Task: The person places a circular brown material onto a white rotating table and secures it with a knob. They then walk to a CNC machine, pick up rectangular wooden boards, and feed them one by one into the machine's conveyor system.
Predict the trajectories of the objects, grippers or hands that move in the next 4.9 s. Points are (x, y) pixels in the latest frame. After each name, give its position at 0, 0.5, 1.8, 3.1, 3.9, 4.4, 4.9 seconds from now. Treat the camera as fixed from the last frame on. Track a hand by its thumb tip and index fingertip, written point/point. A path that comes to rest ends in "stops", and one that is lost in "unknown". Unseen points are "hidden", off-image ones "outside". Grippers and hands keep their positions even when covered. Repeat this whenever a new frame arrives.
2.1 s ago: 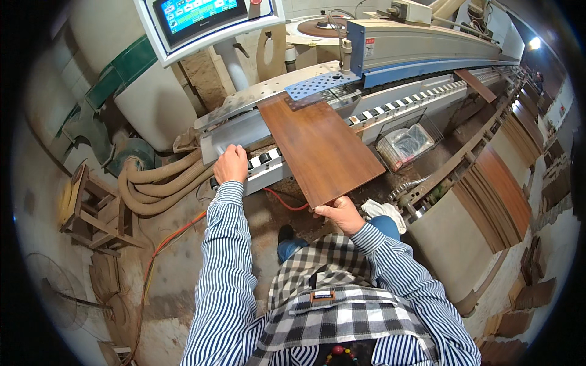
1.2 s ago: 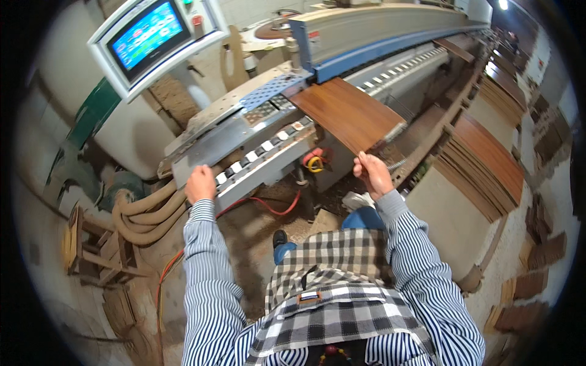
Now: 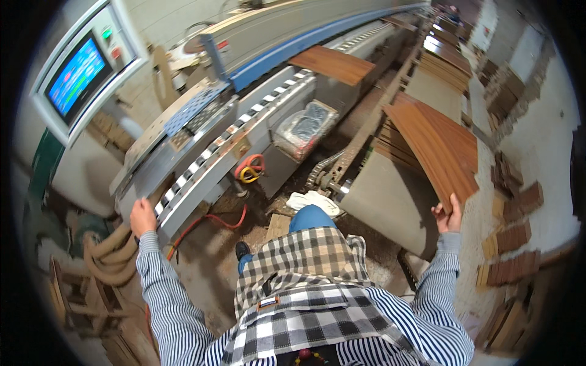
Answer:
brown rectangular wooden board: (434, 151) (305, 157) (121, 214) (256, 63) stops
brown rectangular wooden board: (460, 137) (460, 137) (460, 137) (460, 137) (437, 151) (292, 160) (169, 198)
right hand: (453, 196)/(447, 193) (377, 211)/(368, 196) (226, 226)/(222, 222) (459, 167)/(467, 169) (442, 191)/(438, 188) (356, 210)/(349, 198) (226, 233)/(219, 224)

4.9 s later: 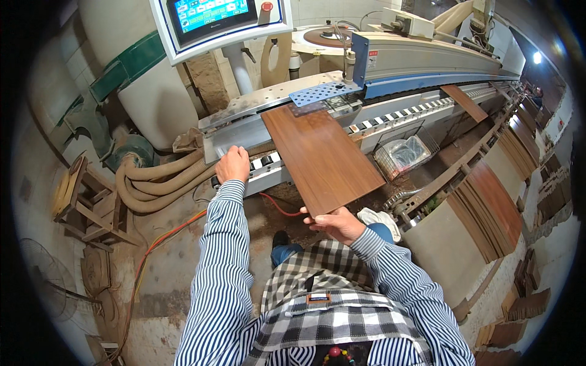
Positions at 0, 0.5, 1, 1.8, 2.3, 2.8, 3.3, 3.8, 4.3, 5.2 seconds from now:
brown rectangular wooden board: (322, 157) (324, 151) (350, 143) (471, 115) stops
brown rectangular wooden board: (497, 199) (497, 199) (497, 199) (497, 199) (496, 203) (492, 212) (457, 197) (345, 160) (315, 152) (372, 138)
right hand: (321, 214)/(311, 204) (314, 211)/(309, 204) (340, 198)/(336, 194) (432, 184)/(426, 184) (514, 244)/(514, 249) (494, 262)/(492, 261) (454, 256)/(451, 248) (362, 212)/(354, 206) (305, 212)/(296, 205) (360, 186)/(354, 186)

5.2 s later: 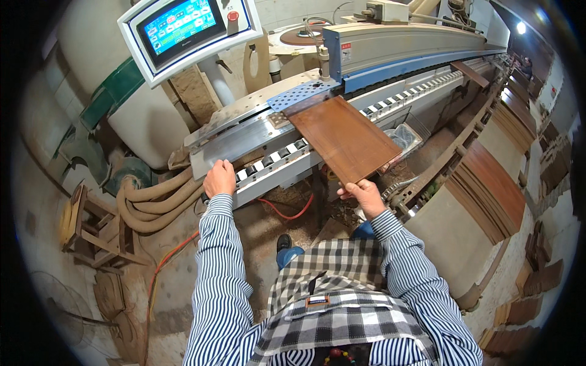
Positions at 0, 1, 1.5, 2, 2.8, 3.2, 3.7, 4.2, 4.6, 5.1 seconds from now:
brown rectangular wooden board: (343, 137) (485, 73) stops
brown rectangular wooden board: (497, 178) (497, 178) (497, 182) (489, 203) (308, 165) (284, 165) (304, 155) (356, 132) (455, 101) (455, 101)
right hand: (347, 184)/(342, 185) (515, 220)/(520, 227) (512, 222)/(518, 228) (485, 248)/(482, 245) (335, 210)/(331, 198) (294, 220)/(292, 212) (313, 207)/(310, 202) (366, 172)/(363, 182) (439, 179)/(436, 177) (514, 221)/(517, 226)

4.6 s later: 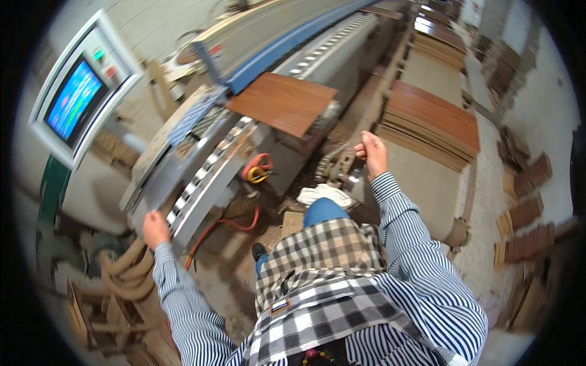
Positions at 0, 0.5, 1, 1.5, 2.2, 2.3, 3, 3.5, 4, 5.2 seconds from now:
brown rectangular wooden board: (436, 113) (434, 113) (446, 137) (351, 147) (163, 213) (164, 210) (190, 178) (243, 129) (326, 34) (326, 34)
brown rectangular wooden board: hidden hidden hidden (433, 115) (433, 115) (433, 115) (433, 115) (433, 115) (433, 115) (399, 142)
right hand: (367, 136)/(365, 135) (474, 144)/(479, 147) (453, 176)/(449, 176) (393, 199)/(385, 190) (235, 238)/(226, 225) (232, 240)/(224, 226) (250, 207)/(247, 200) (287, 155)/(291, 168) (447, 148)/(456, 146) (420, 193)/(416, 182)

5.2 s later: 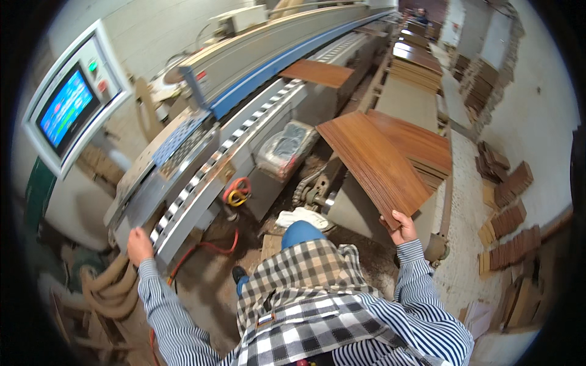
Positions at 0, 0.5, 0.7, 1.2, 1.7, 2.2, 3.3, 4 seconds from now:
brown rectangular wooden board: (374, 165) (219, 196) (182, 208) (171, 209) (195, 183) (241, 145) (301, 74) (301, 74)
brown rectangular wooden board: (418, 139) (418, 139) (418, 139) (418, 139) (418, 139) (418, 139) (415, 160) (288, 169)
right hand: (396, 212)/(392, 202) (280, 222)/(275, 211) (231, 237)/(225, 228) (219, 251)/(213, 243) (239, 218)/(236, 212) (278, 172)/(278, 184) (436, 196)/(434, 195) (345, 213)/(339, 203)

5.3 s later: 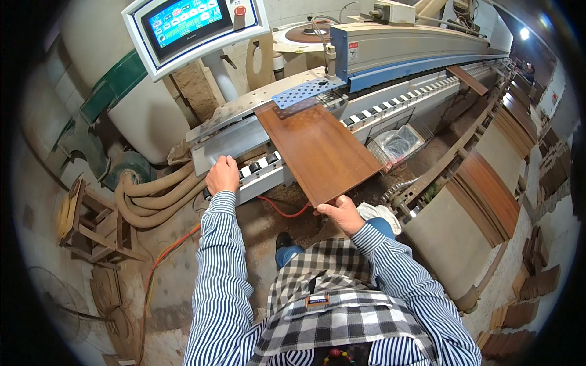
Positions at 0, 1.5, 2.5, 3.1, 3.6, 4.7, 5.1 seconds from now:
brown rectangular wooden board: (319, 149) (449, 103) stops
brown rectangular wooden board: (493, 187) (491, 190) (423, 177) (307, 156) (310, 154) (383, 123) (383, 123)
left hand: (230, 157)/(227, 165) (219, 155)/(213, 162) (228, 156)/(225, 164) (231, 156)/(228, 165) (231, 157)/(228, 165) (223, 158)/(219, 164) (221, 155)/(216, 163)
right hand: (320, 206)/(317, 198) (508, 229)/(510, 233) (441, 240)/(435, 232) (311, 210)/(302, 202) (312, 212)/(308, 203) (426, 175)/(418, 174) (507, 231)/(510, 239)

